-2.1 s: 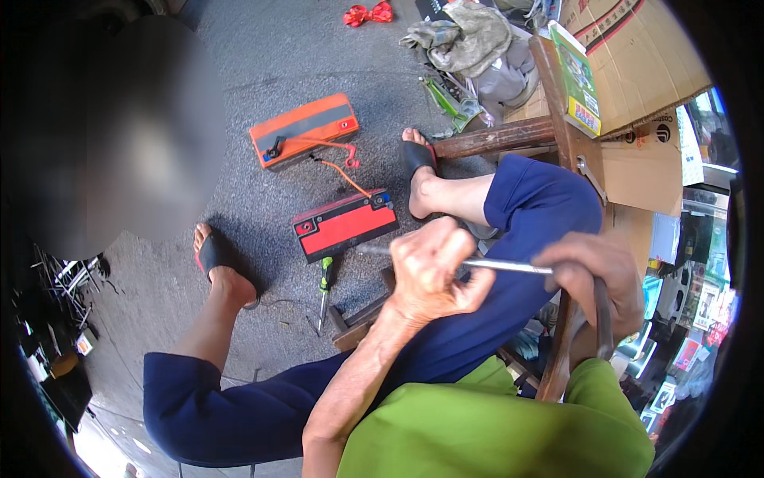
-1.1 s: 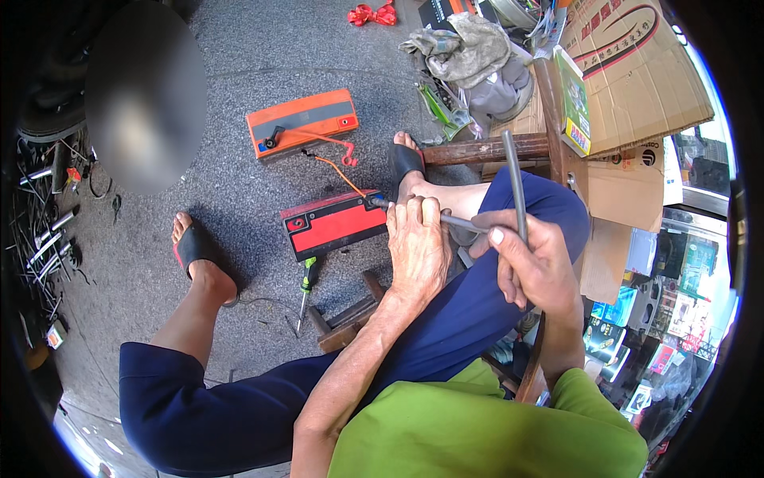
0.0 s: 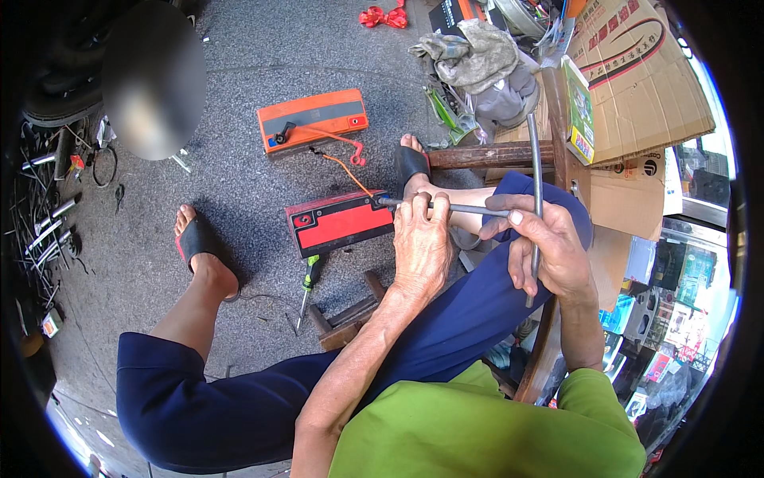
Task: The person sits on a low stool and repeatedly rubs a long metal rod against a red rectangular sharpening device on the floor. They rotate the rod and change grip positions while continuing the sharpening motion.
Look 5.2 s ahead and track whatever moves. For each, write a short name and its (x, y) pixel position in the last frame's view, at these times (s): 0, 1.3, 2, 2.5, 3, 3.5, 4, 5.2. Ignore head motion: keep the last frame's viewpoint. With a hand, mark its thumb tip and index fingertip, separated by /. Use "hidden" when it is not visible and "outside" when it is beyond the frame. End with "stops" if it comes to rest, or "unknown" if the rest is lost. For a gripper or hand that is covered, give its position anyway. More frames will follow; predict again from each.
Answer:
metal T-handle socket wrench: (472, 209) (463, 204) (420, 219) (395, 217) (393, 201) (383, 209) (373, 197) (350, 197)
left hand: (442, 217)/(442, 197) (454, 205)/(461, 191) (431, 208)/(450, 191) (422, 212)/(413, 203) (429, 200)/(434, 186) (428, 205)/(409, 186) (394, 203)/(403, 192) (390, 191)/(381, 183)
right hand: (519, 211)/(492, 207) (513, 311)/(501, 182) (546, 108)/(549, 108) (557, 109)/(548, 107) (557, 109)/(551, 112) (558, 115)/(548, 121) (550, 116)/(547, 122) (380, 201)/(376, 194)

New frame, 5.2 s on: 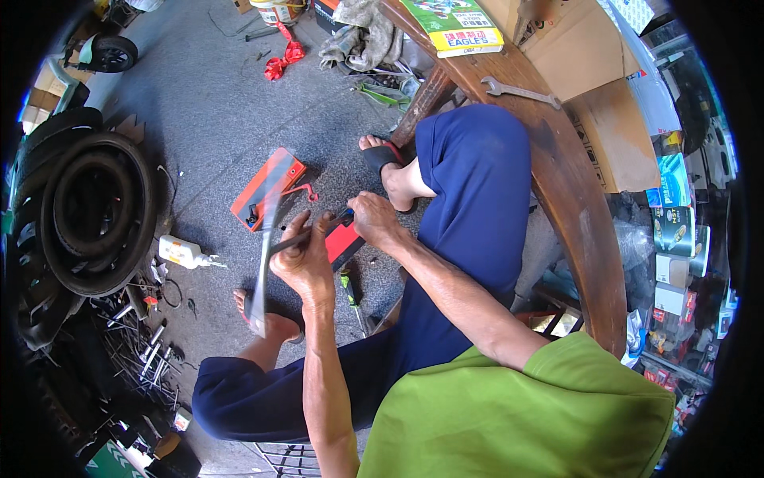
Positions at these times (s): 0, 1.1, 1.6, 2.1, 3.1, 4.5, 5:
metal T-handle socket wrench: (292, 241) (226, 254) (133, 294) (136, 323) (141, 334) (149, 344) (146, 353)
small terminal bolt: (372, 260) (372, 260) (372, 260) (372, 260) (372, 260) (350, 290) (319, 252)
left hand: (321, 218)/(311, 216) (247, 233)/(249, 233) (125, 279)/(131, 271) (126, 315)/(129, 302) (132, 327)/(135, 314) (133, 373)/(123, 345) (124, 377)/(118, 358)
right hand: (356, 214)/(352, 209) (341, 197)/(340, 198) (356, 189)/(360, 194) (314, 186)/(317, 180) (315, 174)/(325, 151) (350, 292)/(345, 292) (312, 258)/(309, 253)

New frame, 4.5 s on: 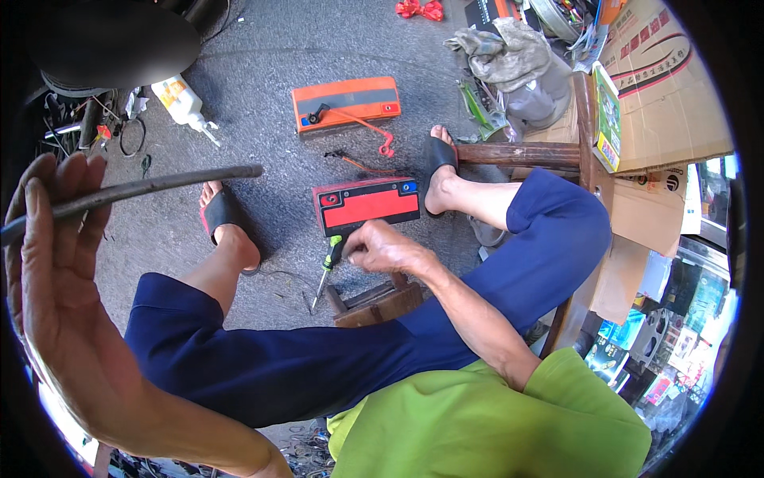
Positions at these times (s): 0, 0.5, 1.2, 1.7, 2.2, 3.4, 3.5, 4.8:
metal T-handle socket wrench: (101, 197) (85, 210) (76, 227) (75, 227) (77, 230) stops
small terminal bolt: (349, 255) (344, 198) (338, 198) stops
left hand: (48, 242)/(55, 174) (29, 243)/(35, 194) (46, 277)/(40, 211) (47, 264)/(46, 200) (49, 268)/(51, 198) (45, 272)/(54, 196) (45, 273)/(53, 197) (39, 256)/(56, 190)
right hand: (357, 259)/(348, 255) (344, 201)/(344, 195) (341, 200)/(345, 200) (337, 196)/(346, 198) (338, 200)/(345, 201) (337, 205)/(344, 195) (338, 206)/(342, 195) (330, 199)/(342, 200)

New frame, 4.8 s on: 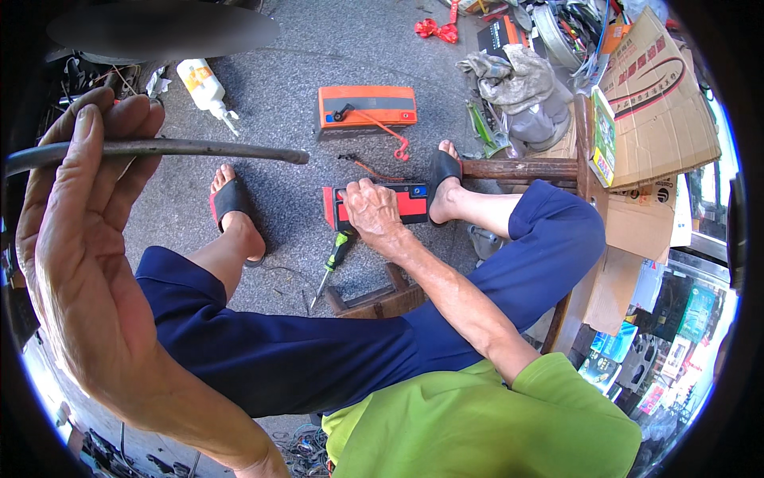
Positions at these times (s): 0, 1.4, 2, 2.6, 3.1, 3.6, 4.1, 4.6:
metal T-handle socket wrench: (119, 148) (451, 218) (436, 206) (448, 198) (447, 200) (449, 202) (448, 198) (453, 197)
left hand: (70, 148)/(101, 102) (439, 233)/(439, 197) (432, 222)/(428, 196) (421, 215)/(422, 187) (426, 212)/(436, 189) (425, 215)/(437, 187) (434, 216)/(441, 185) (431, 212)/(441, 184)
right hand: (343, 195)/(355, 197) (472, 238)/(467, 215) (463, 226)/(458, 208) (484, 212)/(479, 178) (525, 197)/(543, 192) (494, 217)/(494, 189) (505, 226)/(488, 193) (480, 216)/(488, 197)

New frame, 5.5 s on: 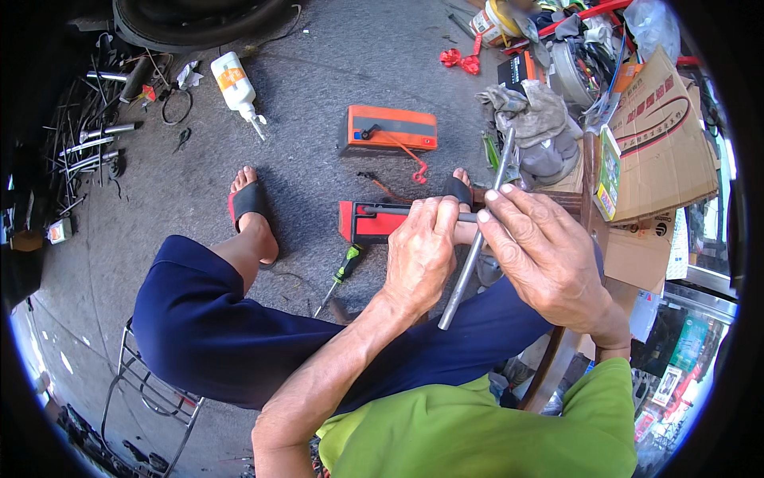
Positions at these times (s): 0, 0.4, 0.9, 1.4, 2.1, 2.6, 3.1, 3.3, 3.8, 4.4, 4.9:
metal T-handle socket wrench: (462, 217) (465, 222) (463, 220) (462, 222) (453, 221) (439, 216) (433, 214) (419, 221) (422, 222) (492, 198) (531, 232)
left hand: (446, 230)/(456, 204) (442, 231)/(453, 210) (438, 231)/(450, 206) (444, 238)/(452, 210) (439, 230)/(447, 208) (429, 234)/(441, 207) (371, 237)/(366, 193) (368, 228)/(358, 197) (368, 229)/(357, 204) (365, 223)/(347, 195) (362, 210)/(356, 197)
right hand: (507, 252)/(496, 215) (486, 219)/(502, 221) (485, 236)/(502, 228) (488, 233)/(502, 227) (488, 239)/(494, 216) (464, 239)/(482, 236) (440, 237)/(434, 223) (435, 244)/(436, 235) (435, 251)/(439, 248) (514, 229)/(500, 233) (549, 248)/(534, 251)

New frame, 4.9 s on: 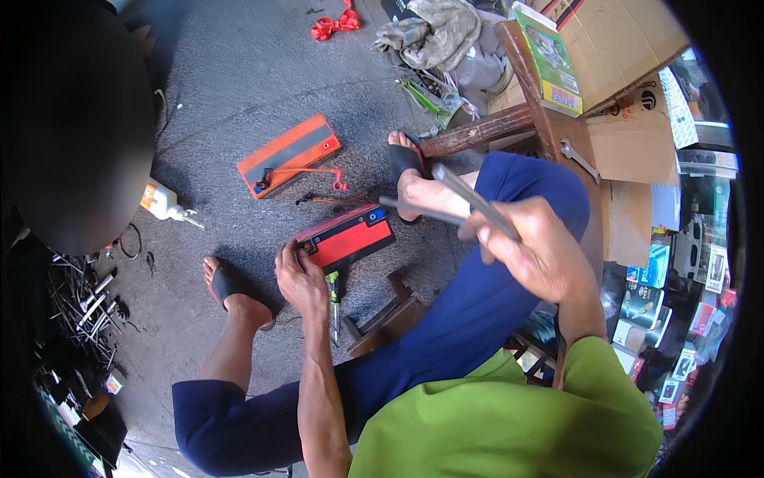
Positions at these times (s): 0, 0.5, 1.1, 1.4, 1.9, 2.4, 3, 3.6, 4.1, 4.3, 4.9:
metal T-handle socket wrench: (454, 217) (425, 201) (187, 377) (181, 378) (191, 399) (197, 371) (201, 328) (200, 327) (201, 331) stops
left hand: (304, 249)/(293, 240) (402, 271)/(399, 259) (193, 367)/(179, 345) (180, 394)/(176, 388) (186, 401)/(185, 392) (190, 380)/(187, 364) (204, 347)/(196, 333) (203, 342)/(199, 332) (202, 344)/(200, 338) (202, 343)/(200, 339) (210, 351)/(207, 340)
right hand: (484, 230)/(470, 235) (468, 234)/(452, 223) (267, 359)/(215, 329) (261, 231)/(259, 226) (272, 204)/(273, 206) (315, 185)/(320, 190) (377, 213)/(380, 213) (376, 215)/(379, 212) (382, 208)/(384, 207) (378, 213)/(380, 210) (374, 212)/(382, 213)

